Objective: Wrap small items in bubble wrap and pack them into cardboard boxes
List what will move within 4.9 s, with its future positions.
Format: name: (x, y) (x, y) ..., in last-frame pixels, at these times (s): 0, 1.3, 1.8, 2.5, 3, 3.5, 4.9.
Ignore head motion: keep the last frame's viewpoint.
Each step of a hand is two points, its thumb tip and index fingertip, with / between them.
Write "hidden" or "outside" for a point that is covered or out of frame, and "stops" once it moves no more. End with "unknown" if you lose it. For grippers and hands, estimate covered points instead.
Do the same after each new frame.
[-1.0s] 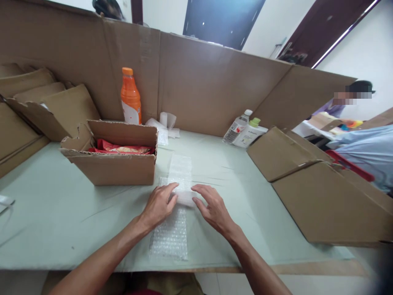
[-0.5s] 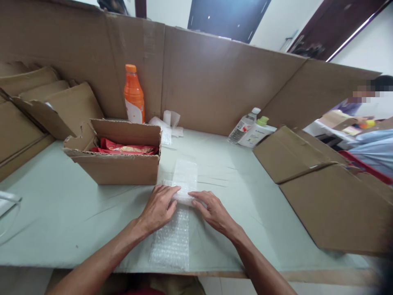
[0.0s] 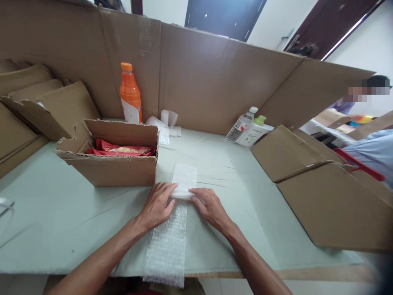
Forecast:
bubble wrap sheet: (183, 188) (177, 204) (174, 204) (173, 206) (167, 207) (191, 178) (164, 123)
bubble wrap sheet: (167, 246) (155, 254) (155, 254) (155, 254) (155, 254) (170, 217) (180, 213)
cardboard box with red snack packets: (115, 156) (115, 156) (115, 156) (115, 156) (115, 156) (115, 156) (117, 148)
left hand: (172, 200)/(179, 186) (178, 209)/(182, 202) (173, 219)/(181, 209) (168, 220)/(178, 209) (159, 220)/(169, 193) (171, 252)/(174, 221) (87, 162)/(91, 152)
right hand: (193, 198)/(187, 192) (180, 211)/(181, 188) (180, 204)/(178, 196) (177, 213)/(173, 194) (167, 206)/(161, 202) (198, 172)/(199, 180) (167, 118)/(171, 118)

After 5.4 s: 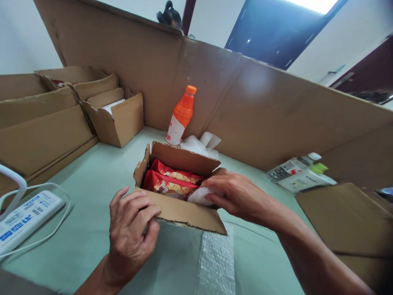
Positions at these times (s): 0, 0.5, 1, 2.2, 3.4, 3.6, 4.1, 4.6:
bubble wrap sheet: (200, 197) (191, 196) (189, 196) (216, 203) hidden hidden hidden hidden
bubble wrap sheet: (217, 262) (217, 262) (217, 262) (217, 262) (217, 262) (217, 262) (217, 262) (214, 280)
cardboard box with red snack packets: (178, 188) (177, 189) (179, 190) (195, 199) (83, 156) (72, 150) (65, 150) (65, 150)
left hand: (151, 211)/(160, 212) (150, 211)/(159, 213) (148, 208)/(159, 207) (161, 234)/(149, 204) (97, 209)/(69, 195) (92, 196)/(65, 184) (110, 220)/(91, 201) (114, 224)/(112, 208)
right hand: (208, 192)/(205, 197) (201, 192)/(202, 199) (199, 194)/(195, 195) (216, 222)/(214, 212) (113, 172)/(120, 149) (103, 177)/(106, 155) (101, 207)/(99, 194) (217, 227)/(214, 213)

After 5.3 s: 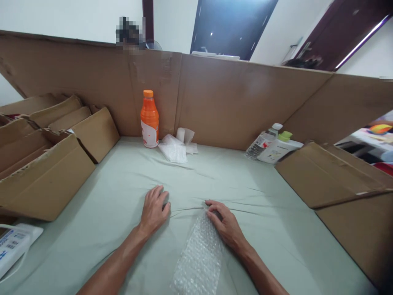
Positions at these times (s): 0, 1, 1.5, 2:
bubble wrap sheet: (200, 256) (180, 174) stops
cardboard box with white product carton: (362, 238) (362, 238) (371, 259) (383, 291)
right hand: (210, 211)/(208, 212) (276, 183)/(273, 175) unknown

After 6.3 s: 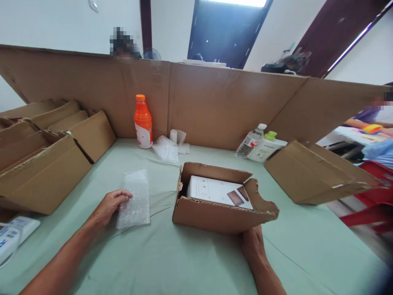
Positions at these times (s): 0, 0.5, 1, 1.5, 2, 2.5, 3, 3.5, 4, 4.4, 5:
bubble wrap sheet: (134, 199) (126, 203) (126, 203) (129, 199) (133, 213) (132, 211) (128, 231) (129, 233) (126, 250) (139, 254) (187, 215)
left hand: (130, 196)/(132, 197) (161, 227)/(163, 200) (166, 213)/(168, 191) (114, 223)/(123, 222) (126, 230)/(134, 220) (124, 222)/(126, 210) (121, 246)/(129, 236) (117, 246)/(125, 234) (119, 245)/(125, 228) (131, 250)/(140, 229) (153, 195)/(156, 190)

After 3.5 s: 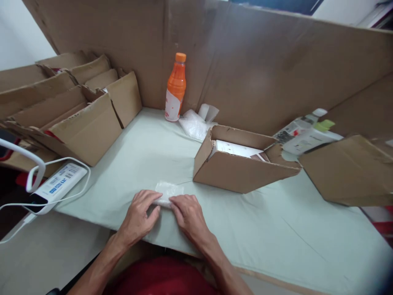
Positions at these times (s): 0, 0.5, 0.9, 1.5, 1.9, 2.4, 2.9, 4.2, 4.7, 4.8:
bubble wrap sheet: (168, 196) (166, 208) (179, 213) (248, 191) (228, 138) (216, 142) (214, 146) (216, 155) (175, 175) (173, 174)
cardboard box with white product carton: (239, 162) (239, 162) (239, 162) (239, 162) (239, 162) (239, 162) (239, 162) (245, 170) (203, 169) (202, 167)
left hand: (156, 204)/(162, 196) (157, 203)/(161, 191) (168, 209)/(173, 194) (187, 168)/(188, 164) (187, 176)/(190, 167) (187, 177)/(192, 169) (187, 177)/(191, 172) (209, 188)/(208, 164) (172, 210)/(167, 186) (171, 208)/(163, 182)
right hand: (173, 205)/(167, 202) (175, 213)/(174, 208) (187, 217)/(185, 200) (258, 197)/(255, 183) (235, 130)/(230, 130) (215, 139)/(210, 140) (215, 141)/(212, 144) (263, 192)/(260, 185) (225, 181)/(224, 173) (223, 179)/(224, 170)

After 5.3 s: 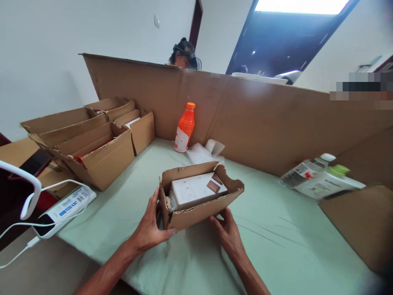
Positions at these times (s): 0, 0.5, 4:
cardboard box with white product carton: (198, 195) (154, 156) (153, 138)
cardboard box with white and purple item: (365, 225) (365, 225) outside
left hand: (173, 228)/(159, 188) (150, 176)/(127, 159) (172, 193)/(174, 186)
right hand: (210, 213)/(214, 203) (181, 190)/(184, 177) (369, 231)/(388, 253)

